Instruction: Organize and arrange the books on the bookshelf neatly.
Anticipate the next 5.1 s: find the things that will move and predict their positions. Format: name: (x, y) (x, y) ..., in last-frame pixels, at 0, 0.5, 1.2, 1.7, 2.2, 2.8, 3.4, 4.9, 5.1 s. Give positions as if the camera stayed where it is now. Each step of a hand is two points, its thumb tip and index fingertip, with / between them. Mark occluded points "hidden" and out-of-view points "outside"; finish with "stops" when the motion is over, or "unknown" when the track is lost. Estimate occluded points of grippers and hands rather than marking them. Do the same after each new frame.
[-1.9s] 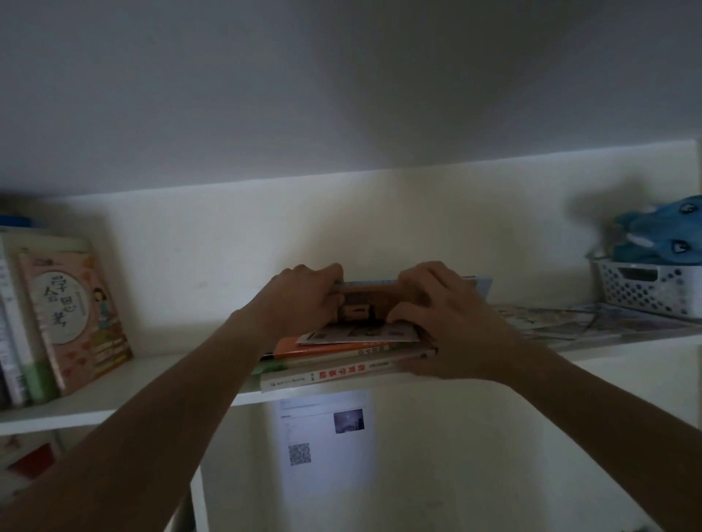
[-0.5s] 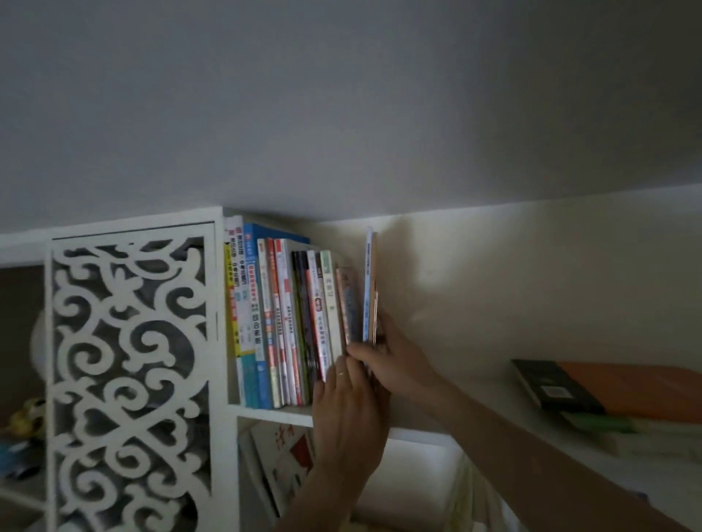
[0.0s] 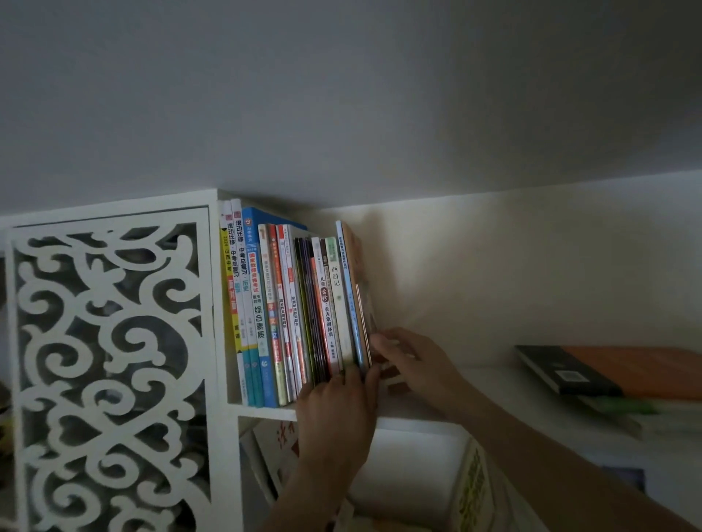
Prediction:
small picture book with an orange beast cover: (366, 327) (379, 337) (424, 353) (476, 356) outside hidden hidden hidden hidden
bunch of orange, green and cream textbooks: (620, 384) (620, 384) (620, 384) (620, 384) (620, 384) (620, 384) (620, 384) (611, 336) (527, 278)
left hand: (374, 370)/(360, 392) (373, 374)/(363, 390) (407, 369)/(406, 342) (420, 365)/(399, 343) outside unknown
right hand: (371, 338)/(369, 334) (380, 331)/(372, 341) (431, 331)/(424, 333) (474, 355)/(486, 331) outside unknown

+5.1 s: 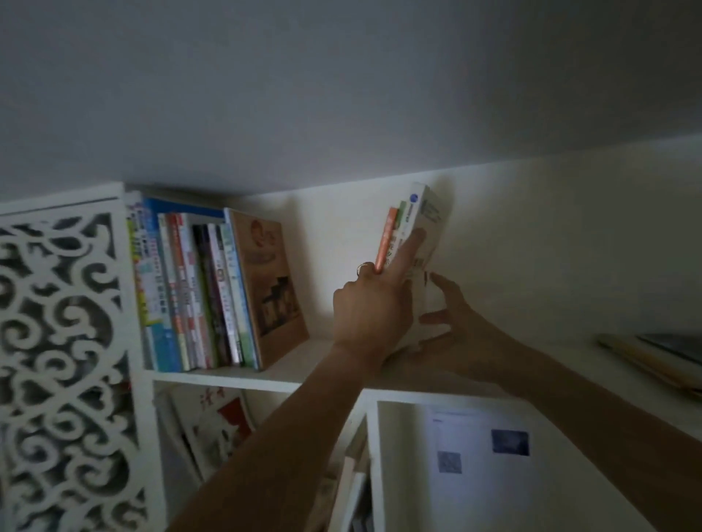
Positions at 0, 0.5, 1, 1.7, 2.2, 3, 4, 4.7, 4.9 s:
bunch of orange, green and cream textbooks: (404, 258) (272, 269) (269, 287) hidden hidden hidden (273, 291) stops
bunch of tall white magazines: (658, 371) (658, 371) (658, 371) (658, 371) outside outside (473, 357) (439, 358) (431, 355)
bunch of small picture books with a Da Yu cover: (675, 348) (675, 348) (675, 348) (675, 348) outside outside (467, 355) (399, 281) (393, 280)
left hand: (407, 277)/(414, 226) (279, 280)/(250, 237) (262, 298)/(238, 254) (699, 366)/(613, 308) outside outside (431, 390)/(409, 372) (374, 271)/(354, 278) (393, 293)/(399, 295)
right hand: (408, 343)/(421, 275) (263, 360)/(286, 290) (248, 359)/(272, 283) (693, 352)/outside outside outside (546, 336)/(570, 370) (453, 293)/(458, 239) (456, 294)/(450, 253)

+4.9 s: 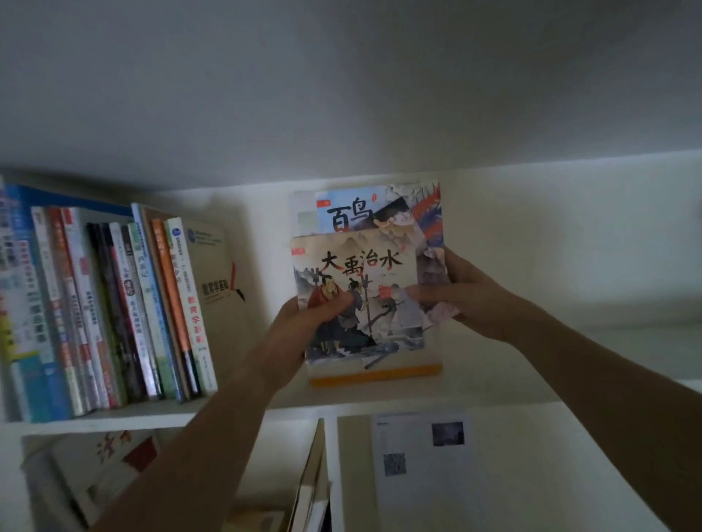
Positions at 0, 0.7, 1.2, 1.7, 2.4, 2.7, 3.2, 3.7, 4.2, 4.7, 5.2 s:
bunch of tall white magazines: (373, 360) (360, 239) (352, 251) (352, 290) (366, 288) (375, 276) (286, 286) (214, 296) (241, 314) stops
bunch of small picture books with a Da Yu cover: (362, 285) (374, 313) (422, 311) (441, 309) (572, 349) (572, 349) (572, 349) (572, 349) (572, 349) (596, 359) (655, 319)
left hand: (350, 300)/(353, 301) (353, 310)/(351, 306) (335, 294)/(343, 292) (335, 291)/(342, 296) (339, 292)/(345, 298) (370, 294)/(329, 253) (285, 300)/(268, 265) (213, 305)/(179, 256) (292, 329)/(284, 274) (523, 332)/(504, 344) (596, 311)/(607, 321)
right hand: (411, 297)/(402, 257) (403, 319)/(435, 303) (453, 315)/(463, 319) (462, 314)/(470, 321) (404, 315)/(411, 306) (377, 316)/(395, 308) (258, 390)/(284, 321) (181, 392)/(208, 321) (293, 371)/(300, 317) (606, 342)/(632, 353) (659, 335)/(663, 332)

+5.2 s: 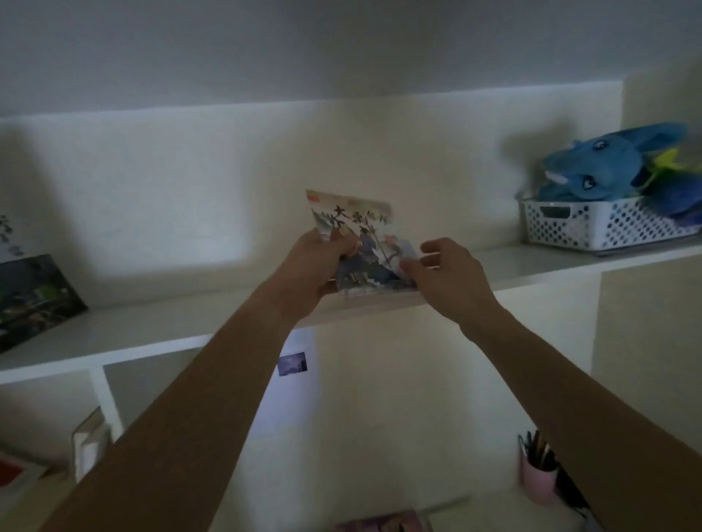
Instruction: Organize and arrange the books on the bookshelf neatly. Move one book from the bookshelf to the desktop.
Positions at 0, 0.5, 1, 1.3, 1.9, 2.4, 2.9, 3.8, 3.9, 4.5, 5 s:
bunch of small picture books with a Da Yu cover: (364, 243) outside outside outside outside outside outside hidden hidden hidden hidden
yellow book paired with a blue book: hidden outside outside outside outside outside outside (193, 338) (108, 278) outside outside
left hand: (355, 241)/(364, 249) outside/(577, 499) outside outside outside outside outside (142, 338)/(101, 291) (93, 270)/(43, 224) outside outside
right hand: (401, 258)/(416, 256) outside outside outside outside outside outside (248, 335)/(239, 304) (184, 293)/(198, 248) outside outside

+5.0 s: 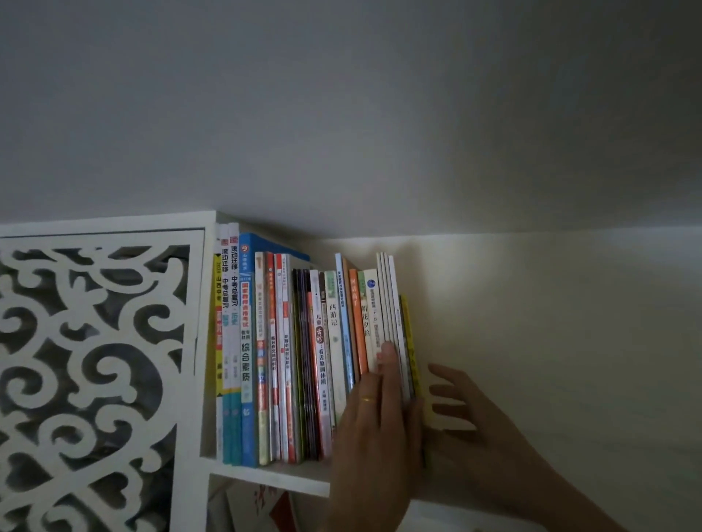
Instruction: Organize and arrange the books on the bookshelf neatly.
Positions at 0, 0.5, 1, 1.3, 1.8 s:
yellow book paired with a blue book: (410, 362) (410, 376) stops
left hand: (424, 400)/(392, 346) (394, 384)/(372, 326) (375, 383)/(341, 332) (364, 388)/(335, 340) (356, 393)/(334, 343)
right hand: (418, 433)/(423, 376) (391, 454)/(418, 344) (384, 452)/(416, 354) (378, 464)/(416, 360) (378, 462)/(417, 360)

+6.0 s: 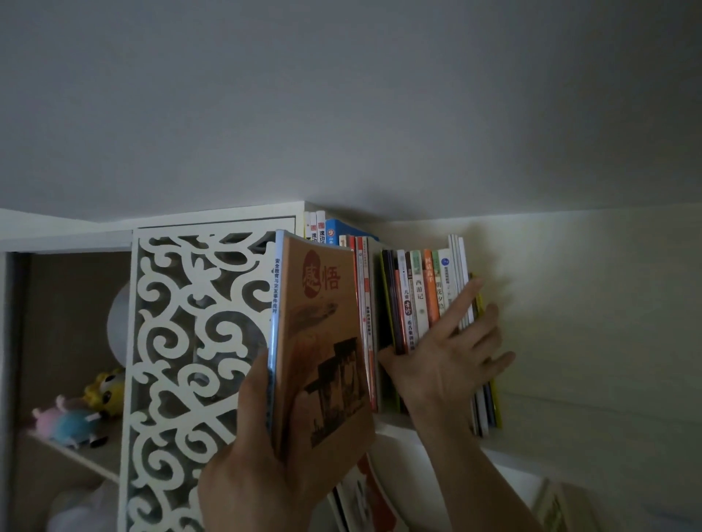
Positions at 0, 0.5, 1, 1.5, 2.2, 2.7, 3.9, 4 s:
brown book paired with a light-blue-spined book: (318, 351) (341, 344) (396, 309) (379, 280) (373, 286) stops
bunch of orange, green and cream textbooks: (439, 302) (476, 313) (511, 309) (489, 315) (451, 324) (461, 344) stops
bunch of tall white magazines: (463, 291) (502, 291) (542, 281) (513, 284) (472, 303) (486, 333) (390, 340) (344, 331)
yellow book paired with a blue book: (491, 395) (530, 421) hidden hidden (481, 296) (504, 350) (483, 330) (479, 323)
bunch of green, purple and white books: (405, 307) (431, 331) (465, 326) (440, 320) (411, 311) (454, 330) stops
left hand: (310, 395)/(277, 357) (335, 396)/(295, 344) (400, 343)/(371, 309) (405, 351)/(380, 304) (421, 353)/(404, 310) (496, 327)/(473, 308) (406, 373)/(366, 310) (355, 370)/(315, 300)
right hand: (376, 347)/(479, 288) (413, 356)/(516, 286) (444, 360)/(558, 285) (429, 365)/(536, 286) (427, 342)/(487, 292) (507, 363)/(514, 354) (492, 362)/(491, 355) (484, 353)/(496, 344)

